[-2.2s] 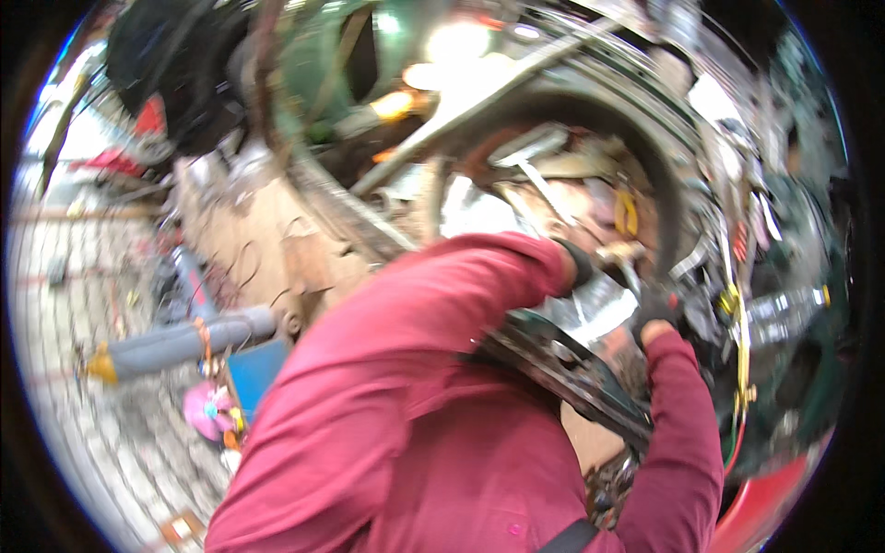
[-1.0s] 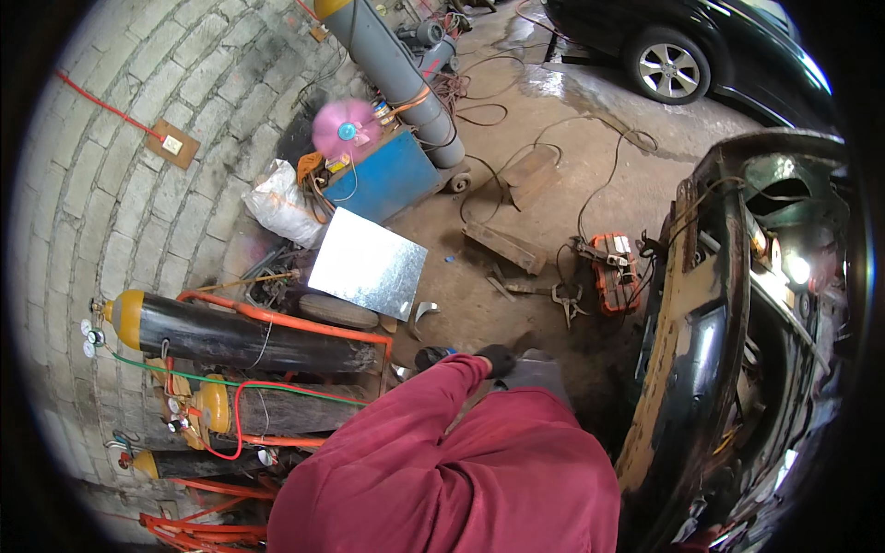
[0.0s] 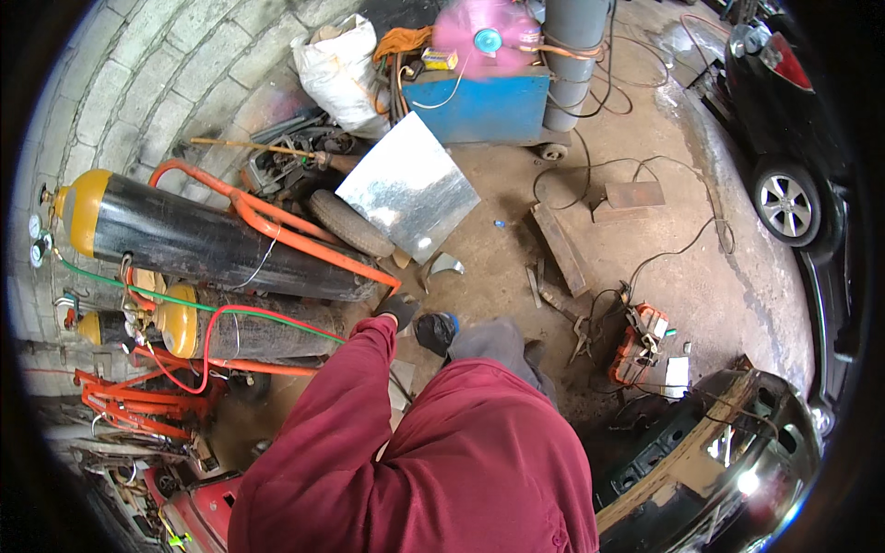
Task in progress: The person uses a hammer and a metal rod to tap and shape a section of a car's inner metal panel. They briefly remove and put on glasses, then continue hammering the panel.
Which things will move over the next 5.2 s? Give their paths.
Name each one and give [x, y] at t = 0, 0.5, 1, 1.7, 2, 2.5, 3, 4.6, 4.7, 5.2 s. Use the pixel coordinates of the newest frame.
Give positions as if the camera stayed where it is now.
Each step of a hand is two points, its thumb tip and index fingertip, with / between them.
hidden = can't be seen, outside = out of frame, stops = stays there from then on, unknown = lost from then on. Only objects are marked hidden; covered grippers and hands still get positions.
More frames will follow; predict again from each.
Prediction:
square galvanized metal sheet: [408, 188] [408, 188] [408, 179] [428, 210] [381, 259] [377, 270] [382, 206] stops
left hand: [417, 302]/[411, 301] [359, 224]/[346, 218] [361, 204]/[348, 191] [400, 253]/[393, 259] [356, 306]/[351, 311] [370, 278]/[365, 284] [370, 128]/[370, 130] [415, 133]/[410, 132] [422, 152]/[418, 149] [437, 187]/[432, 181]
right hand: [654, 468]/[671, 461] [653, 460]/[665, 456] [635, 388]/[647, 381] [618, 373]/[626, 369] [603, 350]/[616, 353] [598, 362]/[606, 359] [582, 401]/[587, 403] [557, 407]/[559, 415] [559, 409]/[560, 418] [563, 430]/[566, 433]

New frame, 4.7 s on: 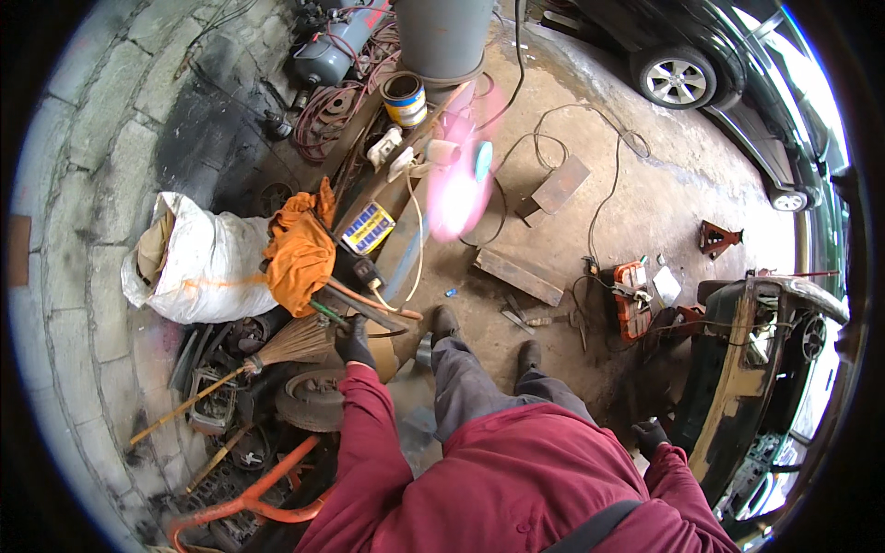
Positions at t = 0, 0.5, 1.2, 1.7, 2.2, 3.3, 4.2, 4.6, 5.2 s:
left hand: [357, 318]/[347, 315] [402, 344]/[389, 338] [454, 351]/[449, 345] [427, 366]/[430, 368] [378, 408]/[377, 403] [392, 396]/[396, 392] [433, 351]/[437, 356] [295, 364]/[300, 368] [278, 363]/[281, 373]
right hand: [632, 428]/[634, 427] [640, 430]/[641, 427] [637, 441]/[635, 442] [644, 439]/[646, 436] [613, 432]/[616, 425] [613, 352]/[607, 347] [603, 407]/[590, 400] [608, 404]/[605, 398] [574, 401]/[581, 395]

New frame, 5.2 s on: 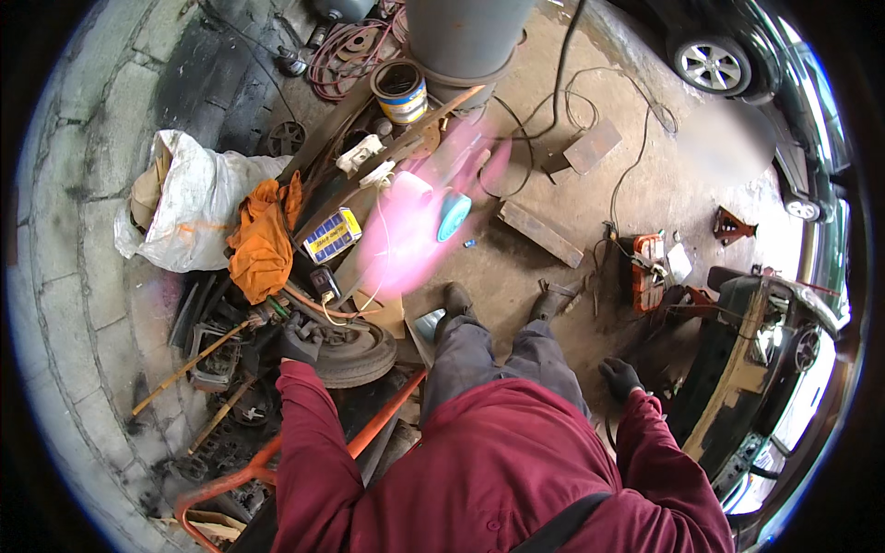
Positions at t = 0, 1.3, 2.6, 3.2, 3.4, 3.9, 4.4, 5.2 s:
square galvanized metal sheet: hidden hidden [400, 363] [399, 349] [396, 347] [404, 338] hidden hidden
left hand: [291, 313]/[295, 323] [430, 384]/[422, 384] [380, 375]/[352, 372] [393, 369]/[384, 364] [398, 371]/[383, 361] [440, 349]/[435, 340] [567, 307]/[559, 295] [797, 459]/[799, 451]
right hand: [600, 366]/[604, 361] [642, 393]/[641, 388] [634, 390]/[634, 383] [600, 431]/[595, 428] [603, 442]/[600, 439] [607, 417]/[603, 412] [605, 431]/[596, 429] [683, 516]/[682, 513]

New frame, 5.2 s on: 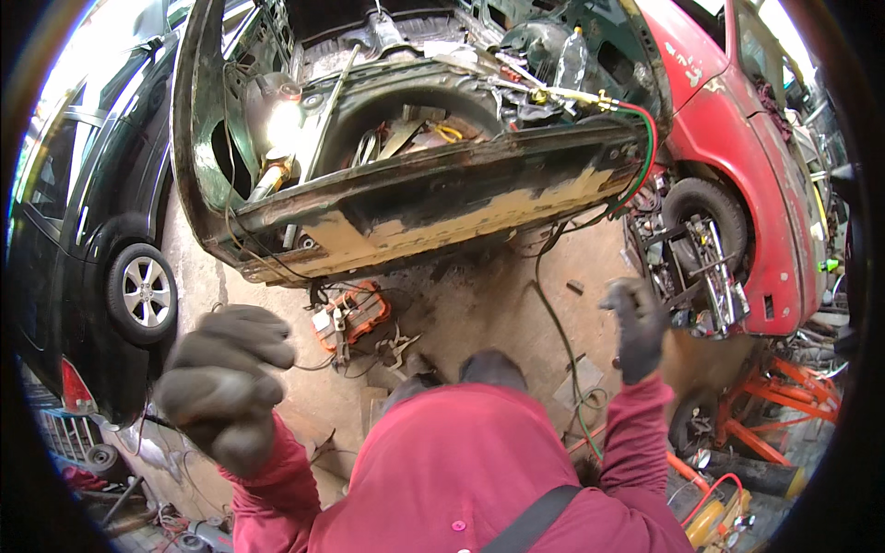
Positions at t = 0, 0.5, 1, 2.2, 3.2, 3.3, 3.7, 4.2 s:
yellowish safety glasses: hidden hidden [697, 134] [456, 89] [481, 106] [483, 106] [485, 108] [490, 109]
left hand: [259, 455]/[238, 381] [285, 80]/[252, 30] outside [588, 74]/[579, 73] [581, 93]/[576, 82] [570, 86]/[566, 75] [578, 89]/[577, 77] [545, 111]/[541, 102]

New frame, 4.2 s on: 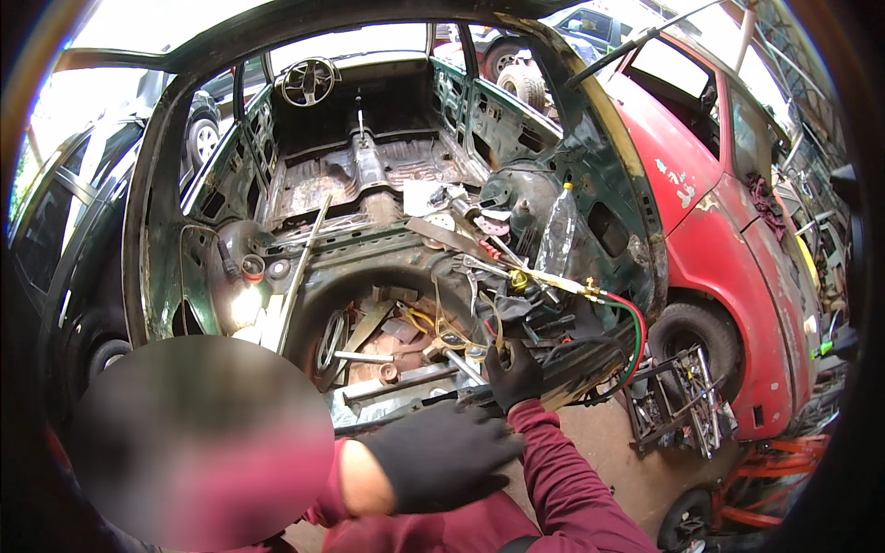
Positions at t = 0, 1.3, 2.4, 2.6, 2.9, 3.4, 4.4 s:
yellowish safety glasses: [462, 336] [457, 350] [485, 341] [486, 343] [483, 345] [477, 345] [495, 335]
left hand: [506, 475]/[507, 448] [353, 417]/[349, 404] [247, 416]/[246, 411] [249, 416]/[248, 411] [247, 417]/[245, 411] [238, 417]/[236, 409] [264, 412]/[260, 406]
right hand: [491, 350]/[502, 347] [489, 349]/[494, 341] [513, 339]/[520, 330] [514, 340]/[519, 332] [510, 340]/[515, 330] [505, 341]/[512, 330] [525, 325]/[531, 316]

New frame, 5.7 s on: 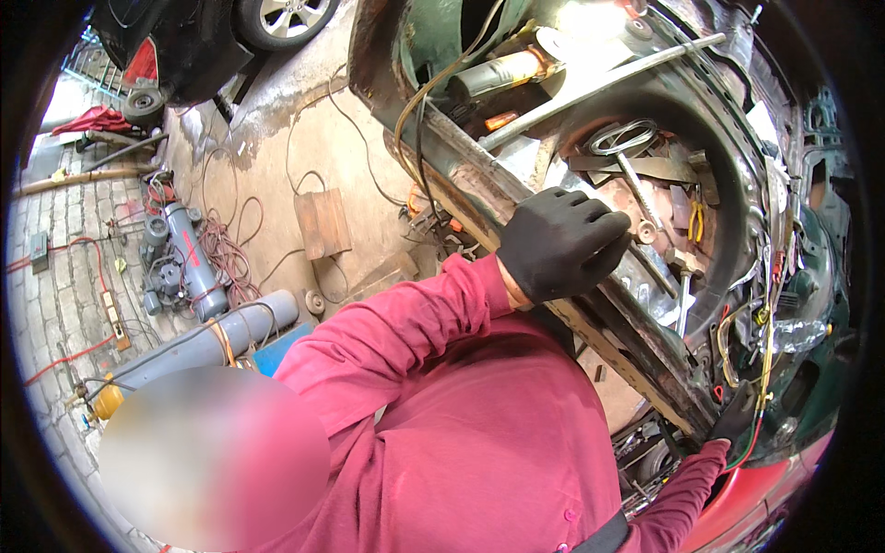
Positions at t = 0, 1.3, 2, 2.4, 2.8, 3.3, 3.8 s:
left hand: [616, 241]/[622, 226] [603, 226]/[608, 214] [598, 222]/[609, 214] [593, 215]/[600, 208] [594, 215]/[600, 209] [591, 216]/[598, 208] [586, 210]/[597, 201]

